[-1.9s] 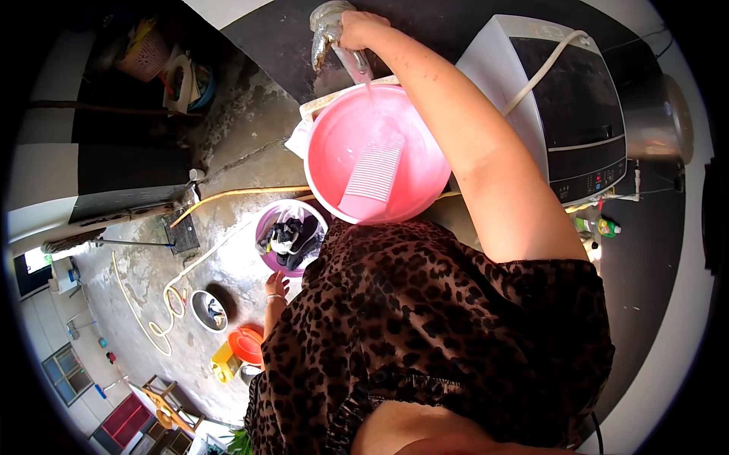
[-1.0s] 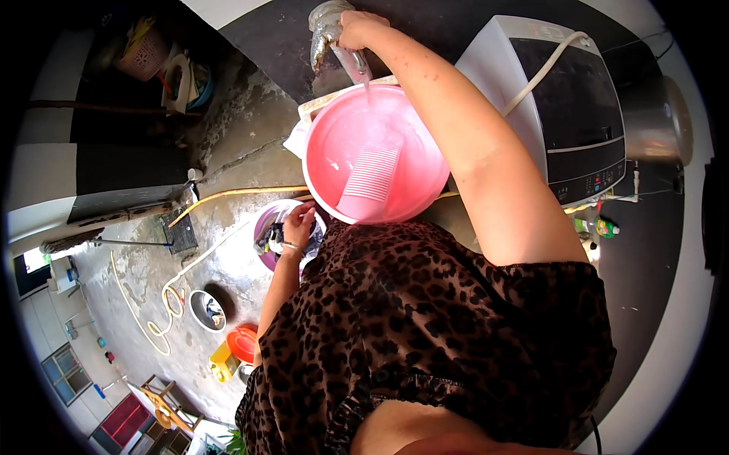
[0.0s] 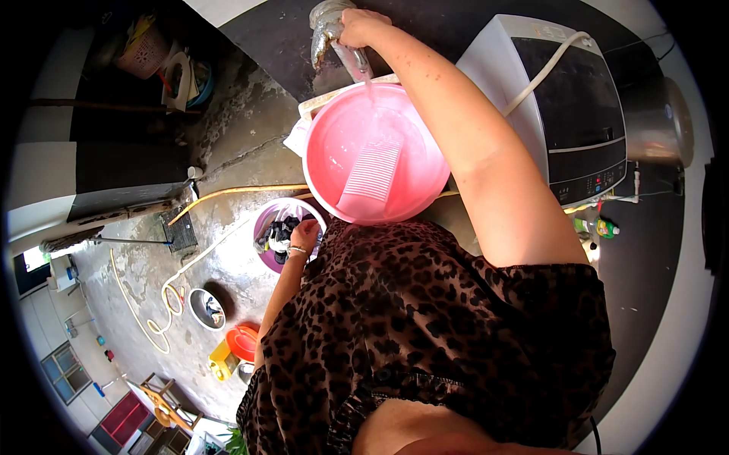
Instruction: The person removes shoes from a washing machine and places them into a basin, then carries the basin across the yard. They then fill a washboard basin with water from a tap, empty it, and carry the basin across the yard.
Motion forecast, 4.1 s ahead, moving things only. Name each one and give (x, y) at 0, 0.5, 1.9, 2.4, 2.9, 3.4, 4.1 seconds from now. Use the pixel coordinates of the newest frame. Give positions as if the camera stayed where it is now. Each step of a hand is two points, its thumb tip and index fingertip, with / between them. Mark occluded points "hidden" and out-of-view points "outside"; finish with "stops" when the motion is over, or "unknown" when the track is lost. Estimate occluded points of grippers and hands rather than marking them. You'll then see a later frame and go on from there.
left hand: (317, 225)/(316, 223) (311, 233)/(309, 231) (309, 240)/(307, 239) stops

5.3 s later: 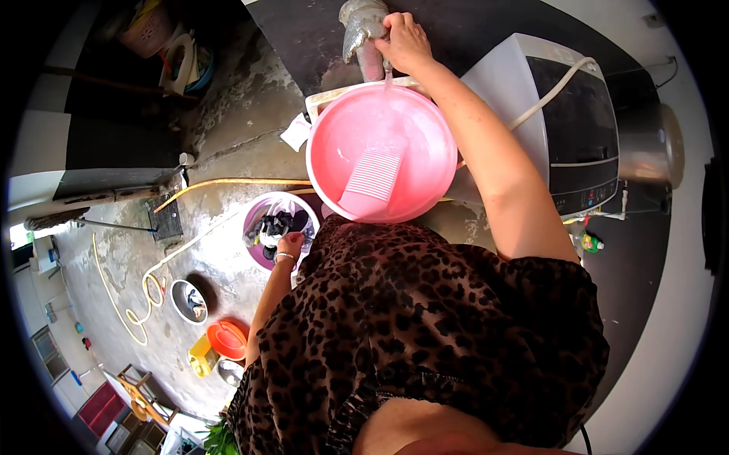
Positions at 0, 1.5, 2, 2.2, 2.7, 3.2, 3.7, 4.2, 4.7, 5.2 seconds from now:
pink washboard basin: (382, 154) (372, 144) (375, 144) (378, 153) (376, 159) (331, 192) (224, 276) (149, 330) (105, 323) (82, 303)
metal tap lever handle: (385, 32) (395, 33) (391, 48) (391, 48) (391, 48) (391, 48) (391, 48) hidden hidden hidden
left hand: (303, 237)/(301, 236) (314, 179)/(313, 177) (318, 176)/(302, 162) (318, 177)/(303, 165) (310, 181)/(301, 176) (269, 238)/(259, 237) (180, 328)/(179, 325) (150, 362)/(150, 360) (119, 351)/(119, 351) (98, 330)/(99, 330)
right hand: (377, 41)/(388, 23) (389, 39)/(394, 25) (438, 108)/(449, 103) (442, 135)/(454, 133) (441, 131)/(448, 137) (395, 136)/(404, 139) (248, 210)/(258, 207) (132, 265)/(138, 267) (85, 266)/(89, 266) (64, 253)/(68, 253)

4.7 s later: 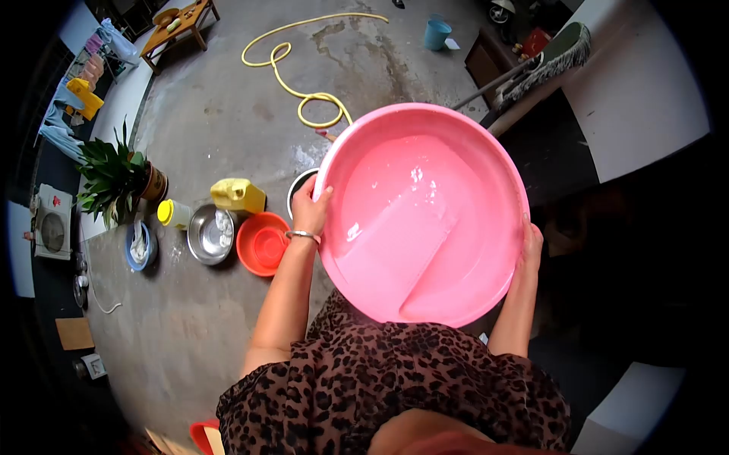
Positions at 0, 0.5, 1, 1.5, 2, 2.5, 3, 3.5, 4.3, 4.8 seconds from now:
pink washboard basin: (421, 215) (435, 105) (404, 32) outside outside outside outside outside outside outside
left hand: (330, 193)/(323, 179) (353, 91)/(347, 88) (344, 21)/(340, 20) outside outside outside outside outside outside outside
right hand: (526, 218)/(522, 232) (522, 104)/(520, 115) (480, 36)/(477, 42) outside outside outside outside outside outside outside

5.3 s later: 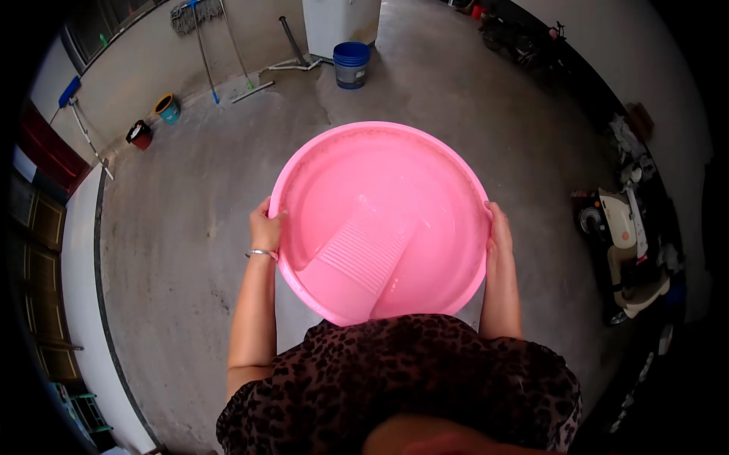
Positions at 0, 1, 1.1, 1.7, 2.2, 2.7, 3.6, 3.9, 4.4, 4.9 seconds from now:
pink washboard basin: (380, 224) (369, 23) (372, 17) outside outside outside outside outside outside outside
left hand: (285, 211)/(282, 197) (332, 18)/(332, 16) (337, 13)/(337, 12) outside outside outside outside stops
right hand: (489, 202)/(481, 205) (422, 18)/(424, 25) (422, 12)/(425, 20) outside outside outside outside outside outside outside

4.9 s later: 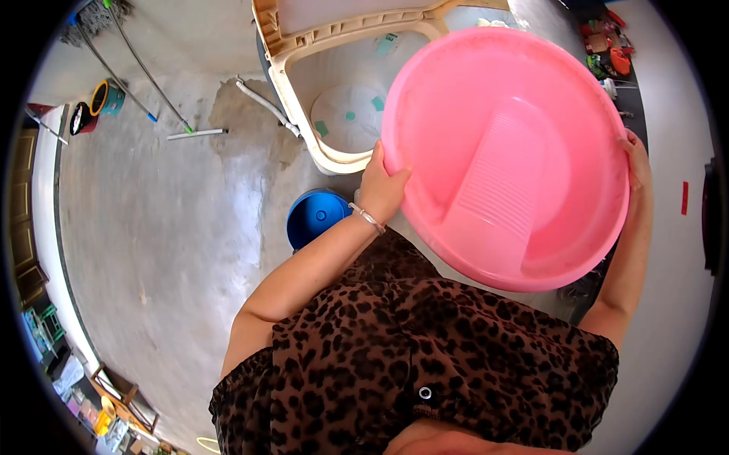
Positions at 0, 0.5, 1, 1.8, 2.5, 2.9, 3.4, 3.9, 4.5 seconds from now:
pink washboard basin: (506, 159) (502, 172) (489, 164) (477, 167) (471, 148) (481, 151) (456, 121) (456, 120) (313, 135)
left hand: (409, 166)/(393, 141) (405, 194)/(395, 168) (410, 209)/(391, 181) (396, 218)/(382, 191) (370, 146)/(372, 134) (384, 157)/(388, 149) (372, 163)/(379, 155) (374, 159)/(379, 151) (248, 226)/(254, 218)
right hand: (619, 137)/(614, 130) (618, 119)/(614, 110) (605, 109)/(604, 100) (585, 89)/(579, 78) (581, 88)/(576, 84) (576, 78)/(571, 77) outside/(521, 3) (538, 19)/(533, 22) (393, 14)/(383, 13)

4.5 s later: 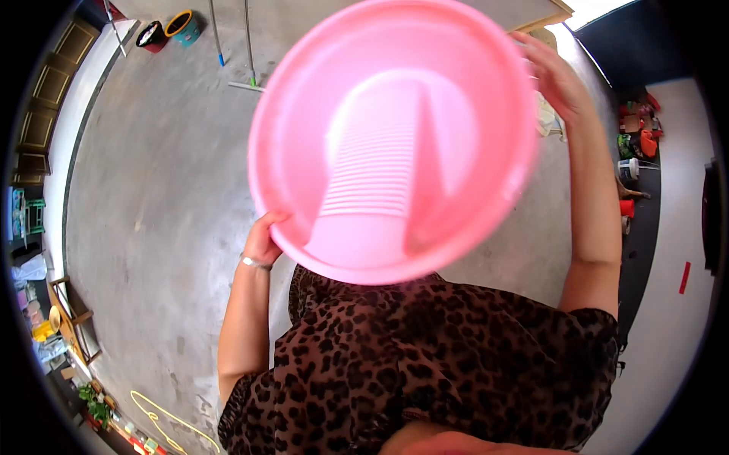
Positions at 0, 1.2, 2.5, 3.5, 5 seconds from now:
pink washboard basin: (393, 141) (227, 305) (110, 382) (116, 420) (136, 447)
left hand: (286, 213)/(295, 205) (279, 349)/(281, 349) (130, 399)/(131, 399) (123, 425)/(124, 425) (136, 447)/(136, 447)
right hand: (536, 51)/(521, 43) (425, 137)/(431, 141) (102, 224)/(104, 223) (80, 331)/(81, 331) (113, 424)/(113, 423)

